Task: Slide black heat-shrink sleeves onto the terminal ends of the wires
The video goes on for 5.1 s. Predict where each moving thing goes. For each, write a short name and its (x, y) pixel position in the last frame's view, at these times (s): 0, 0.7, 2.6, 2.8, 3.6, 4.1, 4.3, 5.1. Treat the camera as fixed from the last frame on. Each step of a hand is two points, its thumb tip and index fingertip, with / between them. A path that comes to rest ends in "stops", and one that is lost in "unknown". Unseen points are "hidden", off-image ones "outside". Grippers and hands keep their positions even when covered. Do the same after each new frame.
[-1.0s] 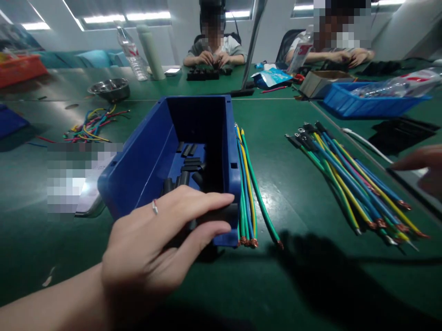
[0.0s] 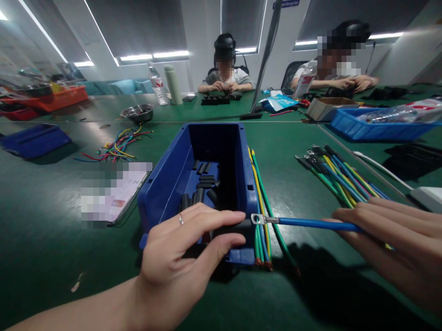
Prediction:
blue wire with ring terminal: (342, 226) (343, 243) (341, 247) (340, 245) (357, 257) (350, 255) (351, 252) (345, 251)
short black heat-shrink sleeve: (235, 227) (241, 239) (269, 242) (268, 242) (277, 254) (273, 249) (271, 247) (267, 246)
left hand: (242, 229)/(246, 222) (249, 243)/(257, 235) (244, 244)/(248, 245) (238, 241)/(246, 242) (249, 257)/(263, 248) (243, 247)/(256, 244) (245, 247)/(259, 242) (246, 250)/(263, 236)
right hand: (342, 230)/(335, 230) (344, 245)/(320, 219) (354, 263)/(293, 234) (355, 266)/(298, 242) (352, 270)/(306, 255) (334, 269)/(276, 254) (337, 262)/(284, 254) (324, 255)/(276, 239)

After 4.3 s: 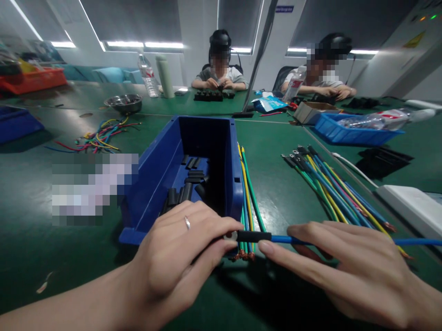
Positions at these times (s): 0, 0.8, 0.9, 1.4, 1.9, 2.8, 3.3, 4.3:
blue wire with ring terminal: (325, 241) (320, 240) (322, 241) (318, 238) (319, 225) (380, 236) stops
short black heat-shrink sleeve: (254, 236) (251, 235) (253, 237) (254, 233) (247, 225) hidden hidden hidden
left hand: (229, 236)/(243, 231) (230, 239)/(247, 225) (231, 240)/(251, 227) (223, 240)/(238, 232) unknown
right hand: (313, 249)/(266, 241) (302, 242)/(259, 229) (303, 240)/(261, 231) (301, 234)/(296, 238) (325, 220)/(325, 231) (332, 173)/(339, 178) (252, 275)/(244, 211) (253, 254)/(243, 206)

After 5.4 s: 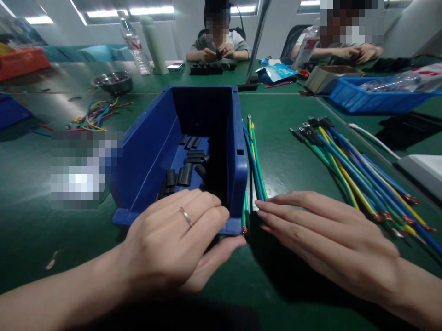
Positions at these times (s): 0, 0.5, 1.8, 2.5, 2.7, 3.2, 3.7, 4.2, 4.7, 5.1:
left hand: (240, 232)/(227, 226) (238, 234)/(235, 222) (218, 263)/(250, 245) (236, 241)/(246, 238) (238, 236)/(247, 237) (242, 234)/(244, 235) (245, 236)/(241, 238) (237, 228)/(235, 237) (236, 230)/(237, 239) (224, 236)/(240, 237)
right hand: (280, 228)/(264, 221) (257, 233)/(251, 229) (252, 229)/(253, 234) (254, 230)/(259, 240) (255, 232)/(260, 244) (253, 232)/(248, 223) (251, 234)/(243, 213) (258, 242)/(245, 197) (243, 264)/(238, 204) (247, 258)/(239, 212)

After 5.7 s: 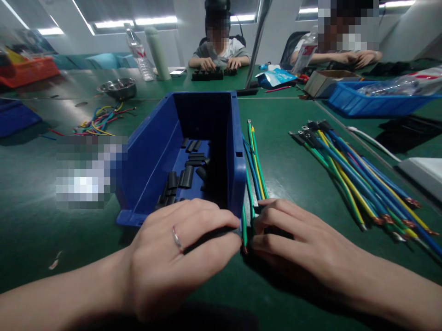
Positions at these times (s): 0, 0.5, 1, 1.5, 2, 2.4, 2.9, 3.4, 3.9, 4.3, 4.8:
yellow-green wire with ring terminal: hidden hidden (265, 168) (250, 186) (250, 186) (264, 185) (268, 179) (279, 189) (299, 214) (313, 199) (319, 207)
long black heat-shrink sleeve: hidden hidden hidden hidden hidden hidden hidden (228, 231) (219, 221) (224, 228) (211, 208)
left hand: (215, 248)/(240, 243) (224, 244)/(240, 246) (220, 236)/(240, 242) (220, 235)/(238, 243) (226, 234)/(243, 239) (200, 237)/(238, 239) (228, 254)/(247, 241) (226, 238)/(250, 241) (220, 226)/(249, 230) (223, 227)/(241, 238) (221, 210)/(224, 200)
right hand: (258, 243)/(254, 251) (276, 225)/(265, 229) (282, 194)/(288, 201) (264, 250)/(265, 257) (263, 254)/(264, 257) (297, 250)/(281, 255) (297, 212)/(298, 224) (278, 188)/(264, 174) (279, 194)/(266, 190) (292, 186)/(279, 174) unknown

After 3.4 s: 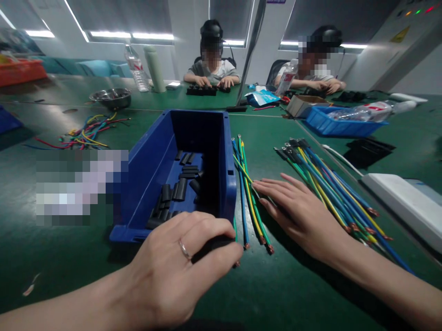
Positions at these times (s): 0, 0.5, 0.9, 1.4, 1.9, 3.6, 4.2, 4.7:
yellow-green wire with ring terminal: (266, 200) (283, 225) (295, 210) (299, 217) (304, 227) (295, 239) (290, 245) (291, 242)
long black heat-shrink sleeve: (220, 243) (212, 233) (217, 240) (205, 221) (204, 221) (250, 237) (245, 242) (246, 238)
left hand: (218, 249)/(240, 251) (213, 238)/(239, 241) (216, 239)/(232, 248) (214, 223)/(218, 214) (208, 220)/(212, 216) (215, 230)/(225, 247) (215, 230)/(219, 262) (213, 228)/(216, 259)
right hand: (265, 200)/(253, 187) (266, 205)/(254, 202) (277, 198)/(265, 186) unknown

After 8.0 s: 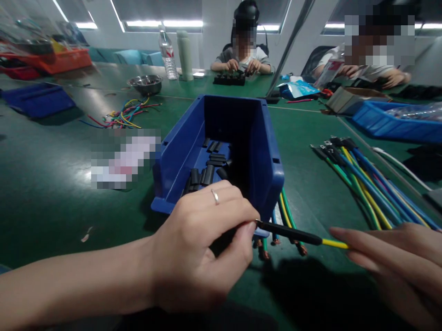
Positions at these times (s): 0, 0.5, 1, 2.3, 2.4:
yellow-green wire with ring terminal: (349, 247) (352, 235) (350, 235) stops
long black heat-shrink sleeve: (290, 233) (302, 230) (295, 227) (287, 234) (288, 234)
left hand: (247, 216)/(255, 237) (242, 226)/(261, 235) (251, 220)/(265, 223) (245, 220)/(262, 232) (247, 220)/(262, 231)

